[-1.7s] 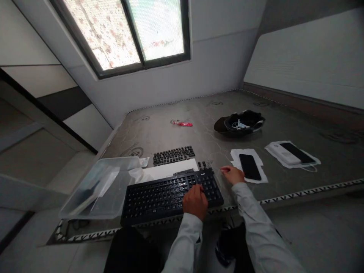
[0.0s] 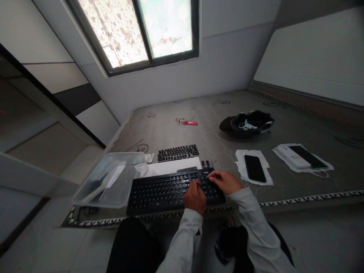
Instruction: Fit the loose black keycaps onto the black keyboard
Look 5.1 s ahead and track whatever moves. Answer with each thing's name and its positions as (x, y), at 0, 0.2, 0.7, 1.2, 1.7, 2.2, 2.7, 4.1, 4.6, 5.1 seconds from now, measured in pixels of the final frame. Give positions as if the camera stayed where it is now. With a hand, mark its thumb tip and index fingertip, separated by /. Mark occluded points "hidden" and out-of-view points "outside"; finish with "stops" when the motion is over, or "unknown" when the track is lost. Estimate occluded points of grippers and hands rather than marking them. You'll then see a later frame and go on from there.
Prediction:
small black keycap: (208, 177) (203, 185) (203, 186) (204, 186) (204, 185) (202, 187) (203, 187) (203, 184) (203, 185) hidden
right hand: (210, 178)/(208, 179) (206, 185)/(203, 186) (205, 185)/(203, 186) (206, 184)/(205, 185) (206, 184)/(205, 184) (206, 189)/(202, 186) (205, 189)/(204, 188) (206, 184)/(205, 184) (206, 184)/(205, 184) (227, 175)/(228, 176)

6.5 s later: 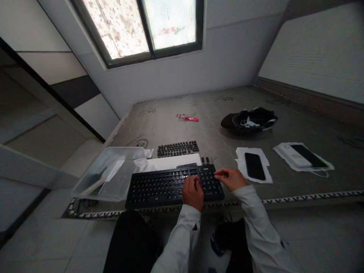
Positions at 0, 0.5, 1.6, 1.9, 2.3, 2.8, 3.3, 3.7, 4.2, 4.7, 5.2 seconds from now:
small black keycap: (214, 175) (204, 185) (204, 185) (203, 185) (204, 185) (203, 185) hidden hidden hidden hidden hidden
small black keycap: hidden hidden hidden hidden hidden hidden hidden hidden (207, 158) (207, 157) (211, 150)
left hand: (197, 181)/(200, 180) (196, 183)/(199, 183) (200, 183)/(201, 181) (201, 186)/(202, 180) (201, 187)/(203, 183) (199, 185)/(200, 180) (199, 184)/(200, 180) (200, 183)/(201, 181) (199, 181)/(201, 182) stops
right hand: (216, 175)/(215, 175) (206, 186)/(204, 186) (205, 186)/(206, 186) (205, 186)/(207, 186) (206, 187)/(206, 187) (206, 185)/(207, 186) (222, 173)/(224, 174) (223, 169)/(224, 170) (214, 157)/(214, 157) (207, 157)/(208, 156) (211, 149)/(213, 150)

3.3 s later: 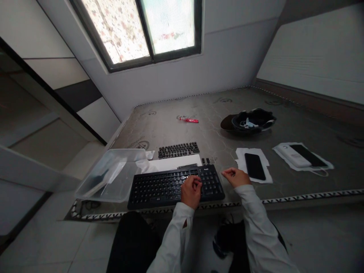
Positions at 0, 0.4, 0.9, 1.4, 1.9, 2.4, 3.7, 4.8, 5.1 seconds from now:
small black keycap: hidden hidden (208, 159) (207, 158) (211, 151) (193, 168) (195, 170) hidden hidden
right hand: (222, 173)/(225, 174) (223, 170)/(224, 170) (214, 158)/(215, 158) (208, 158)/(209, 157) (212, 150)/(214, 151) (194, 168)/(194, 168) (196, 169)/(196, 169) (204, 157)/(205, 159) (217, 155)/(219, 156)

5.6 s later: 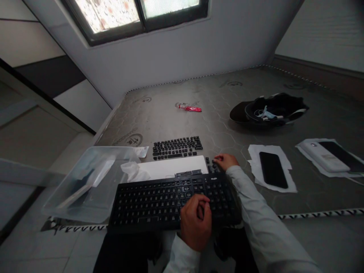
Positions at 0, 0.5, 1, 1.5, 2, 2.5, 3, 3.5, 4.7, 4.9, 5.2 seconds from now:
small black keycap: (214, 161) (216, 158) (212, 173) (201, 185) (198, 185) (199, 185) (199, 187) stops
left hand: (206, 204)/(210, 204) (206, 205)/(209, 205) (195, 199)/(198, 196) (195, 196)/(199, 190) (195, 196)/(198, 187) (195, 196)/(198, 187) (198, 198)/(200, 190) (196, 197)/(199, 188) (195, 197)/(198, 189) (195, 197)/(198, 189) (199, 199)/(202, 190)
right hand: (214, 160)/(215, 158) (218, 158)/(219, 157) (216, 175)/(215, 172) (204, 185)/(202, 184) (202, 185)/(201, 185) (203, 185)/(201, 185) (202, 185)/(200, 184) (202, 188)/(200, 185) (201, 189)/(198, 187) (201, 189)/(199, 188) (201, 189)/(201, 188)

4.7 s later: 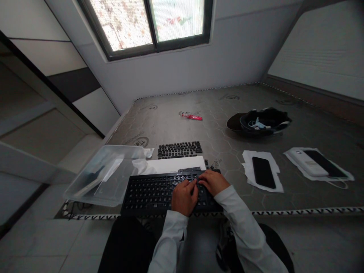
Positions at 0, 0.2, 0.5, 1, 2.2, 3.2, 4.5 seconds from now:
small black keycap: hidden hidden hidden hidden (216, 164) (221, 161) (200, 183)
right hand: (200, 181)/(198, 180) (200, 181)/(199, 180) (200, 181)/(200, 181) (199, 181)/(200, 181) (218, 164)/(217, 164) (223, 161)/(222, 160) (203, 184)/(200, 183)

